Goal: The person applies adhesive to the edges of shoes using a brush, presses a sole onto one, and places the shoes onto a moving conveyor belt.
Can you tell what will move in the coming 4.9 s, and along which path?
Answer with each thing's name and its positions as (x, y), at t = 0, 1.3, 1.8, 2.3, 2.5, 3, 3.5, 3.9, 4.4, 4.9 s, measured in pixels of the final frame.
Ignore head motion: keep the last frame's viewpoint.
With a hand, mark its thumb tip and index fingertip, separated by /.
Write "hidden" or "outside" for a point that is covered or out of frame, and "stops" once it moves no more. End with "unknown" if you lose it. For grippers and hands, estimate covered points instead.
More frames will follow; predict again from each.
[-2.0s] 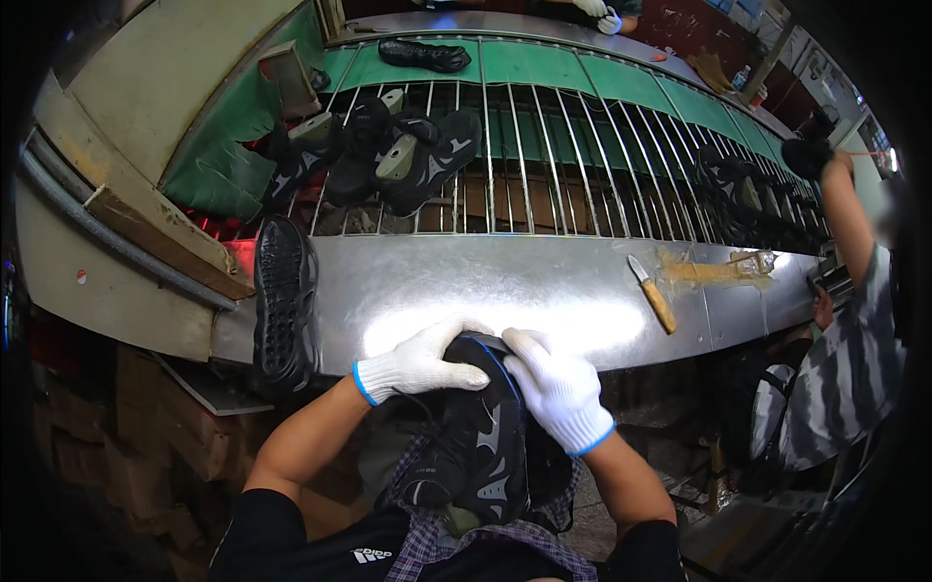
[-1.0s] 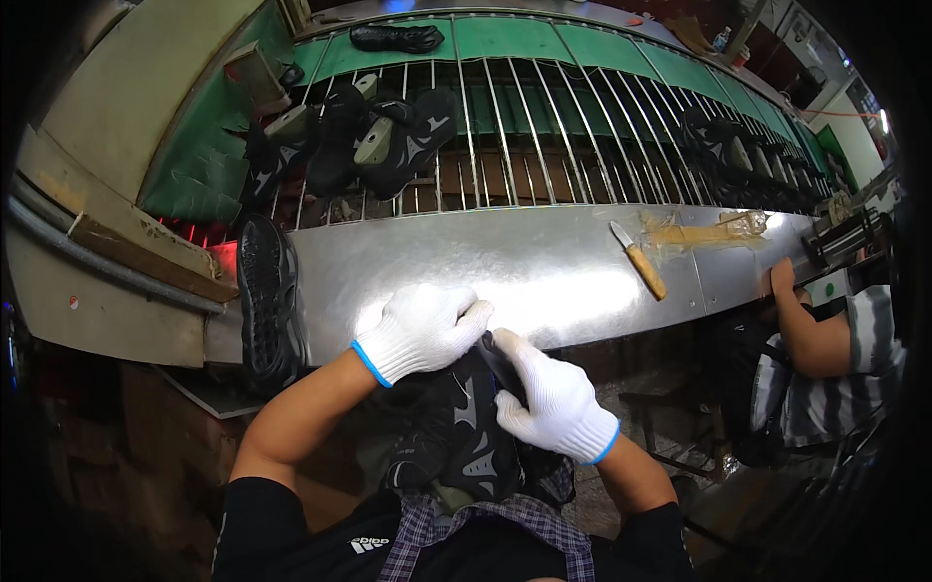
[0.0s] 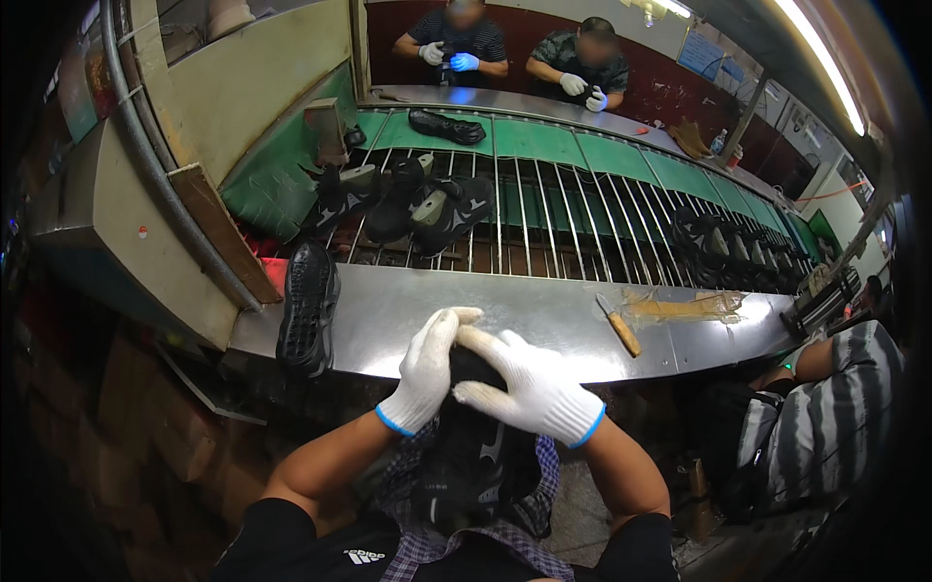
black sneaker with grey markings and black sole: (466, 439) (477, 404) (514, 433) (497, 451) (510, 440) (503, 425) (506, 418) (515, 425) (504, 408) (482, 327)
left hand: (446, 317)/(477, 316) (452, 402)/(460, 349) (499, 458)/(515, 393) (510, 340)/(511, 377) (531, 393)/(535, 371) (514, 484)/(501, 429) (513, 465)/(492, 415) (524, 470)/(503, 414) (487, 335)/(501, 329) (451, 381)/(412, 368)
right hand: (462, 398)/(466, 328) (546, 419)/(506, 397) (529, 432)/(550, 375) (538, 500)/(516, 467) (516, 497)/(531, 433) (509, 505)/(521, 435) (514, 473)/(524, 418) (525, 480)/(531, 418) (514, 458)/(503, 411) (635, 347)/(639, 322)

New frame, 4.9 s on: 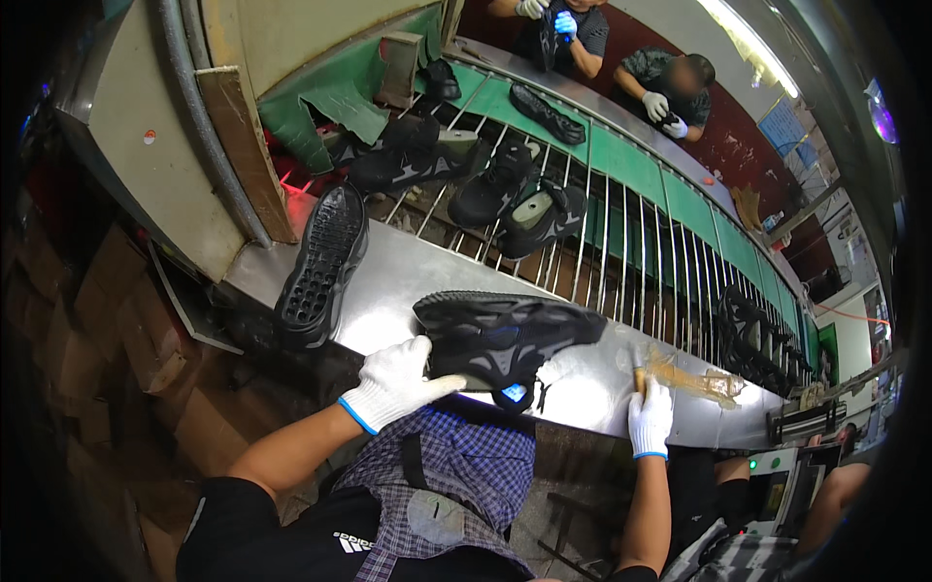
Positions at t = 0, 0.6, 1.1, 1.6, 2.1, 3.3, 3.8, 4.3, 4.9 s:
black sneaker with grey markings and black sole: (502, 338) (507, 333) (502, 331) (507, 334) (503, 360) (486, 343) (493, 342) (485, 340) (487, 347)
knife with wooden handle: (639, 375) (552, 327) (539, 366) (539, 334) (603, 373) (494, 355) (576, 398) (535, 349) (554, 387)
left hand: (454, 385)/(415, 358) (471, 374)/(456, 280) (462, 363)/(473, 278) (462, 365)/(485, 283) (544, 356)/(564, 297) (477, 359)/(505, 294) (479, 361)/(503, 297) (482, 351)/(516, 288) (485, 351)/(525, 296)
right hand: (634, 396)/(647, 373) (544, 339)/(567, 337) (528, 381)/(549, 380) (532, 347)/(553, 346) (591, 373)/(608, 373) (488, 364)/(503, 361) (570, 401)/(577, 396) (534, 356)/(526, 370) (548, 388)/(559, 382)

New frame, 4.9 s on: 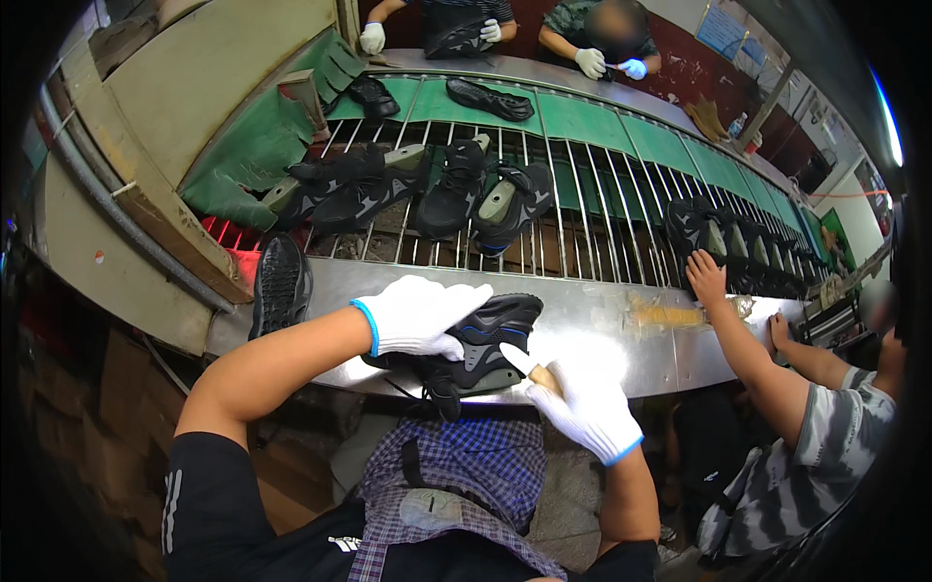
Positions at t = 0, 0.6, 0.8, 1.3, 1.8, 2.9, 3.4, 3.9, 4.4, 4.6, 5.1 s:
black sneaker with grey markings and black sole: (459, 349) (444, 344) (443, 341) (445, 343) (434, 342) (466, 347) (446, 361) (441, 362) (452, 365) (443, 363) (428, 355)
knife with wooden handle: (537, 374) (481, 361) (455, 358) (490, 353) (491, 370) (535, 370) (515, 351) (533, 357) (524, 358) (534, 356) (579, 346)
left hand: (458, 355)/(486, 288) (442, 302)/(450, 284) (452, 309)/(457, 288) (458, 307)/(458, 288) (462, 322)/(446, 297) (460, 354)/(474, 292) (501, 355)/(511, 274) (493, 352)/(507, 290) (490, 354)/(510, 290) (487, 357)/(514, 305) (490, 355)/(496, 330)
right hand: (529, 377)/(545, 367) (476, 375)/(483, 369) (453, 359)/(443, 359) (489, 352)/(477, 358) (494, 377)/(481, 379) (512, 379)/(525, 363) (503, 354)/(514, 351) (520, 361)/(522, 362) (515, 361)/(512, 360) (518, 361)/(504, 385) (575, 351)/(592, 351)

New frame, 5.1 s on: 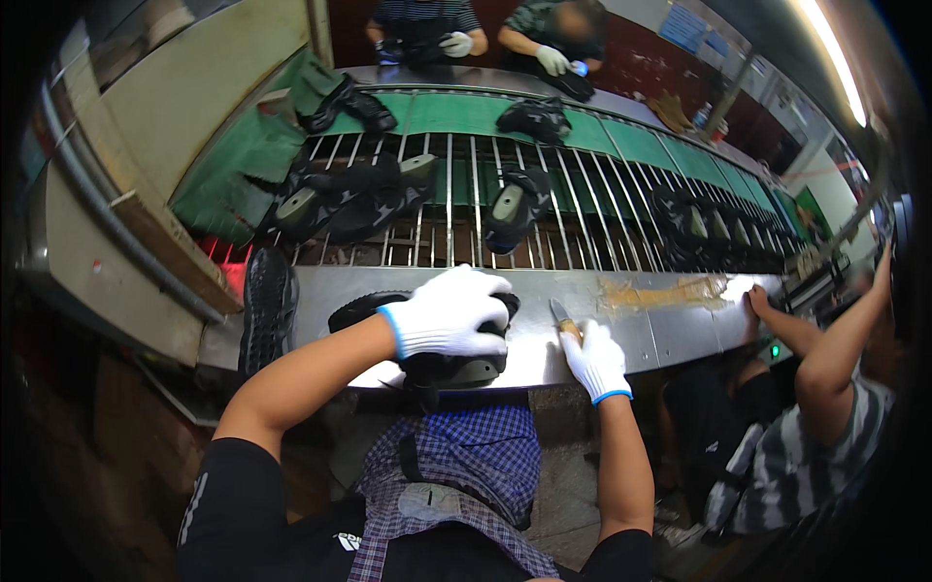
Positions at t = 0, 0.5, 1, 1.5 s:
black sneaker with grey markings and black sole: (430, 349) (417, 352) (413, 411) (404, 410)
left hand: (489, 342)/(491, 319) (338, 287)/(346, 287) (424, 300)/(423, 311) (409, 295)/(416, 308)
right hand: (564, 334)/(579, 333) (494, 340)/(494, 336) (448, 406)/(459, 385) (441, 429)/(452, 402)

